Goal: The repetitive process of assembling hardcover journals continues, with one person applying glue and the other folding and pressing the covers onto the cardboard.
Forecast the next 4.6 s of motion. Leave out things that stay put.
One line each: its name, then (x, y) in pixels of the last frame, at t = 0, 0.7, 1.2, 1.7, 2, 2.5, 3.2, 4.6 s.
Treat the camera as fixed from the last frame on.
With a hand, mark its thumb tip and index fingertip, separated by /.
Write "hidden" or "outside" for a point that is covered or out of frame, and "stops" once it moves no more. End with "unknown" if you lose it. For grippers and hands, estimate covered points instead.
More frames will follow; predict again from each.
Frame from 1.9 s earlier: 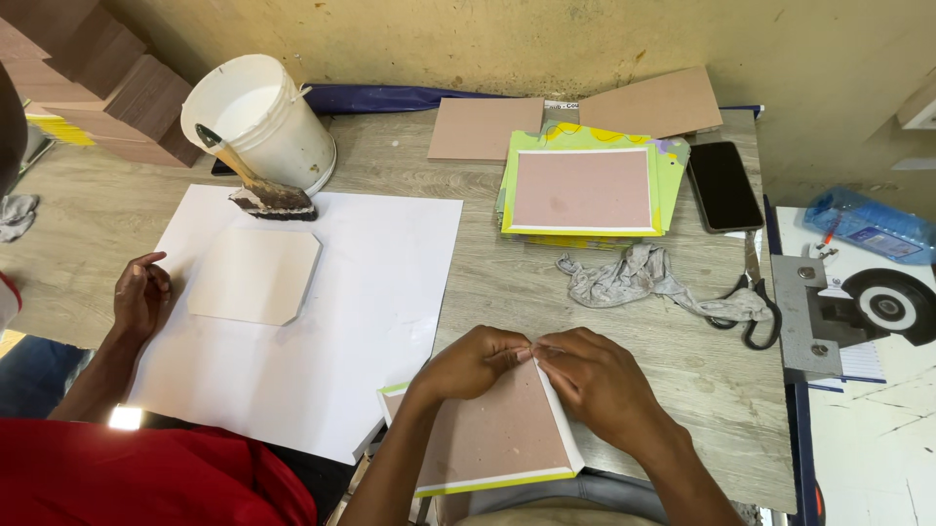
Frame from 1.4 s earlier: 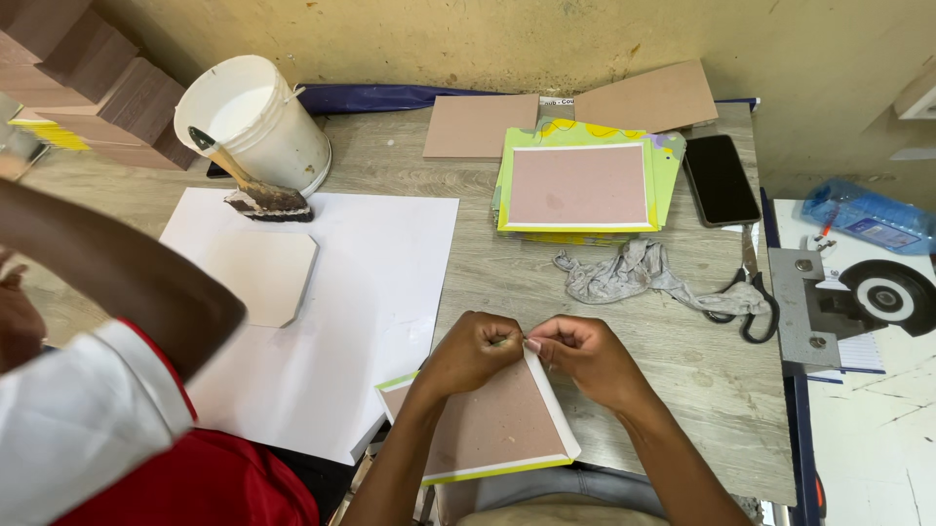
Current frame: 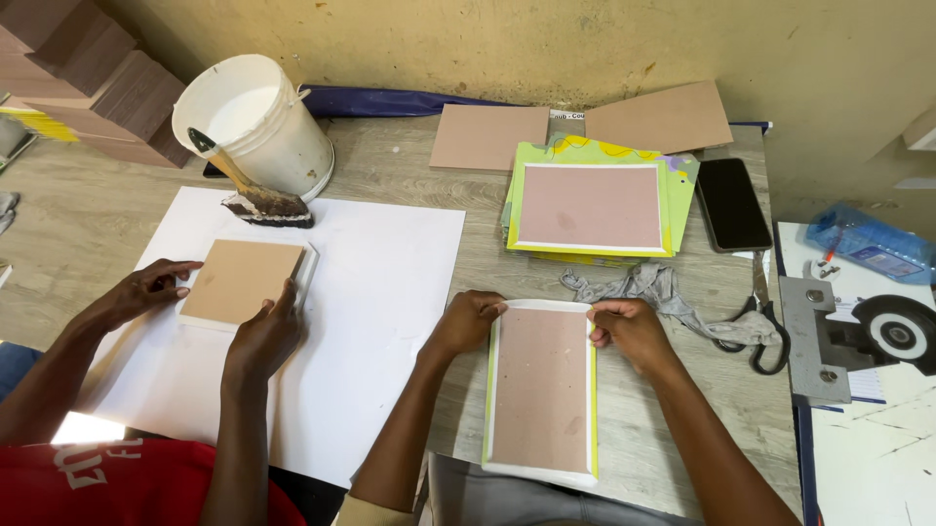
green and yellow journal cover board: (541, 392) (546, 386) (539, 398) (531, 404) (531, 407) (530, 408) (527, 400) (530, 408)
grey cloth rag: (654, 294) (654, 294) (664, 293) (632, 298) (596, 297) (576, 295) (678, 318) (689, 320)
left hand: (498, 304)/(508, 313) (560, 324)/(567, 291) (555, 348)/(570, 326) (542, 359)/(547, 357) (534, 363)/(541, 360) (533, 366)/(543, 359) (513, 352)/(521, 311) (489, 300)/(499, 327)
right hand: (594, 317)/(586, 309) (580, 343)/(580, 312) (618, 296)/(612, 291) (582, 333)/(581, 342) (539, 309)/(540, 318) (515, 301)/(519, 309) (677, 349)/(689, 325) (601, 333)/(590, 329)

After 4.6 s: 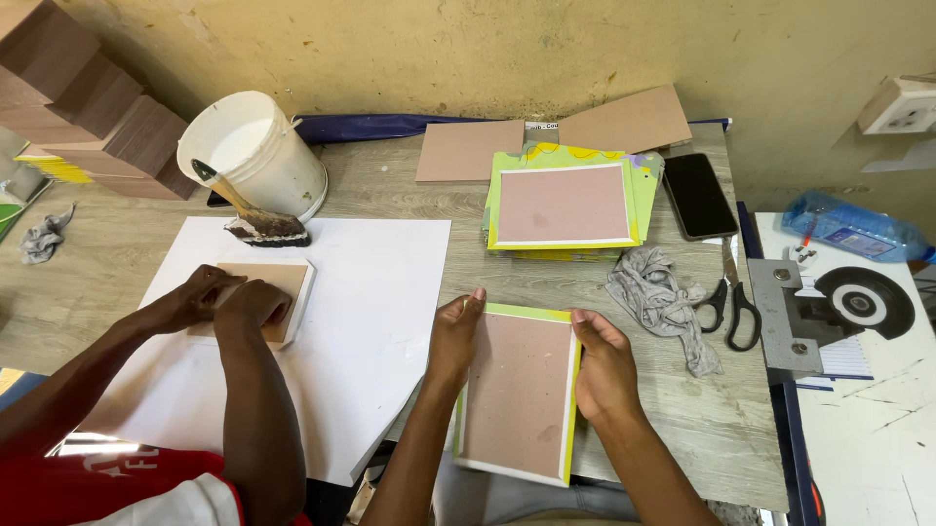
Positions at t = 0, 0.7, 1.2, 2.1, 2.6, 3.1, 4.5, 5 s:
green and yellow journal cover board: (518, 392) (504, 341) (515, 456) (537, 474) (530, 416) (558, 414) (622, 472) (623, 477)
left hand: (474, 294)/(485, 319) (409, 305)/(378, 276) (556, 402)/(554, 400) (547, 386)/(570, 398) (475, 324)/(457, 360) (481, 345)/(473, 380) (584, 390)/(582, 397) (582, 397)/(589, 410)
right hand: (578, 316)/(568, 313) (591, 370)/(573, 376) (575, 392)/(568, 400) (569, 411)/(543, 395) (590, 412)/(573, 390) (606, 368)/(639, 410) (589, 404)/(591, 420) (586, 410)/(597, 434)

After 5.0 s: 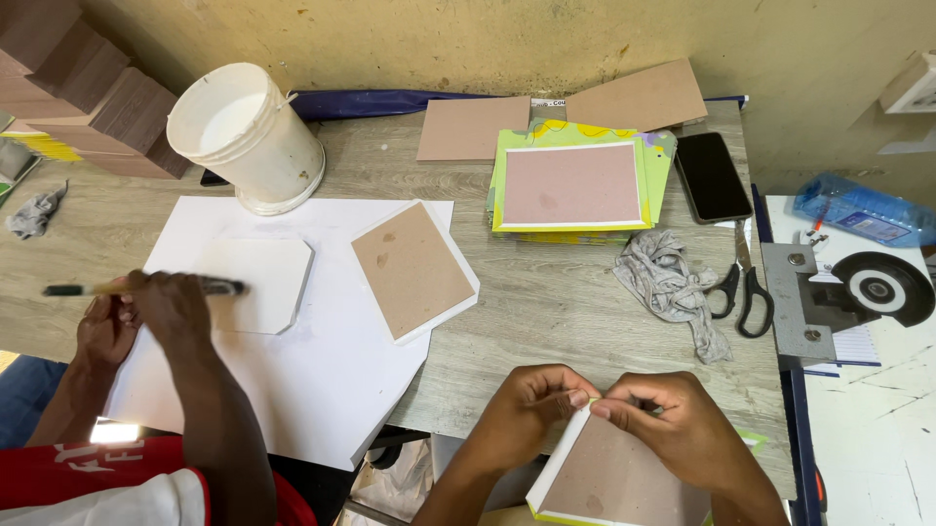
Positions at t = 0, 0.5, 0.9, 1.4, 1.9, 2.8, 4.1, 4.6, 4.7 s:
green and yellow journal cover board: (629, 475) (592, 414) (544, 451) (543, 382) (559, 386) (531, 405) (531, 408) (534, 396) (533, 399)
grey cloth rag: (667, 283) (667, 283) (667, 283) (667, 283) (667, 283) (571, 277) (543, 276) (639, 329) (639, 329)
left hand: (588, 392)/(595, 406) (512, 371)/(534, 349) (502, 363)/(473, 384) (516, 321)/(523, 296) (564, 327)/(563, 294) (537, 361)/(555, 346) (527, 372)/(545, 359) (443, 419)/(467, 443) (472, 453)/(482, 478)
right hand: (592, 405)/(603, 429) (642, 329)/(636, 324) (592, 378)/(578, 381) (584, 319)/(576, 306) (573, 336)/(572, 305) (544, 331)/(536, 322) (573, 349)/(589, 362) (731, 368)/(716, 383) (741, 362)/(737, 358)

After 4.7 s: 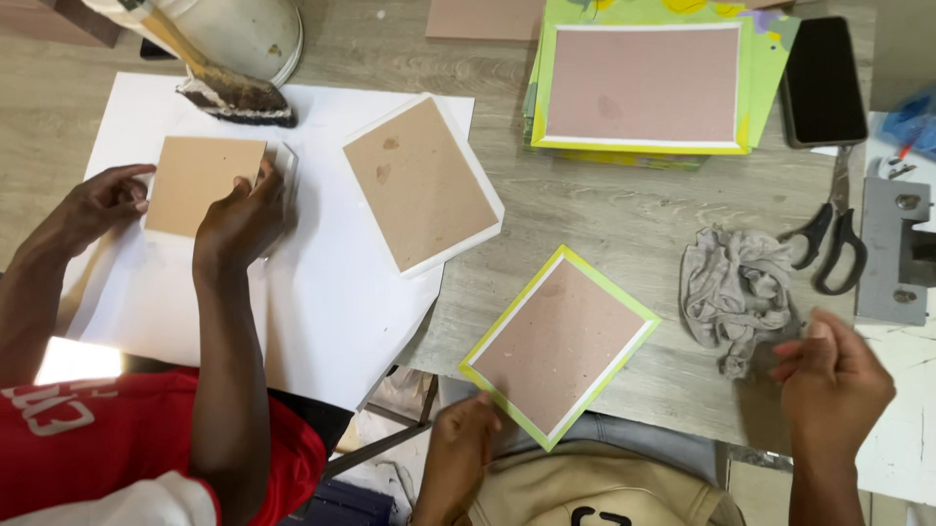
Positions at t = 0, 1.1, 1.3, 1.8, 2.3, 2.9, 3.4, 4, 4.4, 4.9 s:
green and yellow journal cover board: (559, 346) (572, 311) (573, 311) (804, 122) (646, 81) stops
brown cover board with white paper flaps: (423, 184) (423, 184) (423, 184) (423, 184) (423, 184) (425, 173) (529, 292) (585, 332) (571, 326) (551, 305)
left hand: (488, 401)/(498, 430) (497, 368)/(508, 398) (483, 368)/(511, 410) (442, 333)/(482, 335) (334, 296)/(340, 275) (381, 196)/(376, 223) (494, 356)/(478, 312) (520, 291)/(531, 271) (524, 280)/(536, 247) (576, 278)/(600, 231)
right hand: (818, 321)/(810, 314) (586, 412)/(586, 433) (594, 415)/(598, 435) (757, 293)/(737, 312) (763, 247)/(757, 223) (721, 288)/(706, 271) (610, 326)/(601, 281) (641, 318)/(642, 298) (616, 299)/(613, 277) (607, 283)/(612, 252)

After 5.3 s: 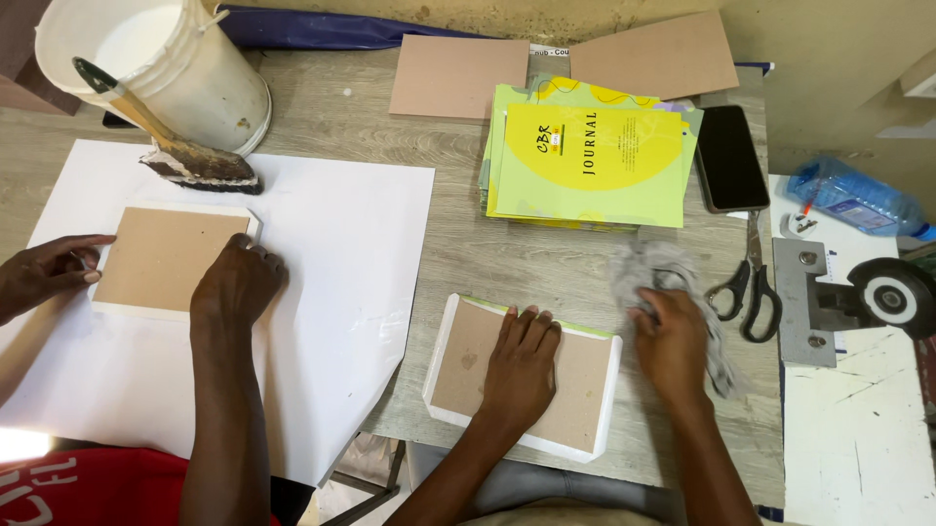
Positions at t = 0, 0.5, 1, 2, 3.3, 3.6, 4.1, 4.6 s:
brown cover board with white paper flaps: (522, 377) (527, 378) (522, 378) (518, 379) (531, 379) (533, 385) (539, 360) (531, 409)
grey cloth rag: (665, 289) (556, 270) (563, 274) (558, 279) (688, 297) stops
left hand: (540, 351)/(555, 328) (538, 347)/(547, 345) (544, 347)/(528, 305) (539, 347)/(510, 304) (501, 342)/(496, 326) (477, 344)/(467, 330) (481, 385)/(485, 364) (485, 372)/(508, 345)
right hand: (634, 313)/(640, 291) (565, 321)/(556, 329) (565, 333)/(554, 337) (580, 341)/(571, 327) (656, 339)/(654, 320) (507, 308)/(520, 301) (597, 336)/(606, 361) (592, 327)/(599, 284)

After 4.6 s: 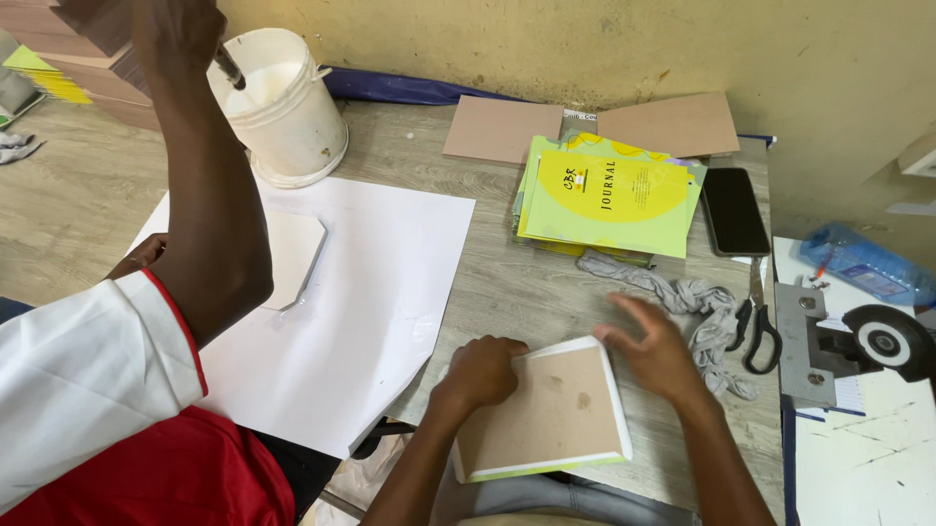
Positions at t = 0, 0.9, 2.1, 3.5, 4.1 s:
brown cover board with white paper flaps: (541, 411) (553, 385) (558, 394) (547, 392) (547, 397)
grey cloth rag: (695, 304) (695, 304) (620, 298) (589, 299) (590, 307)
left hand: (503, 370)/(525, 351) (559, 360)/(571, 318) (566, 377)/(578, 347) (559, 354)/(536, 326) (525, 362)/(521, 346)
right hand: (599, 334)/(608, 301) (593, 377)/(609, 349) (619, 369)/(615, 372) (600, 363)/(581, 366) (617, 368)/(614, 375)

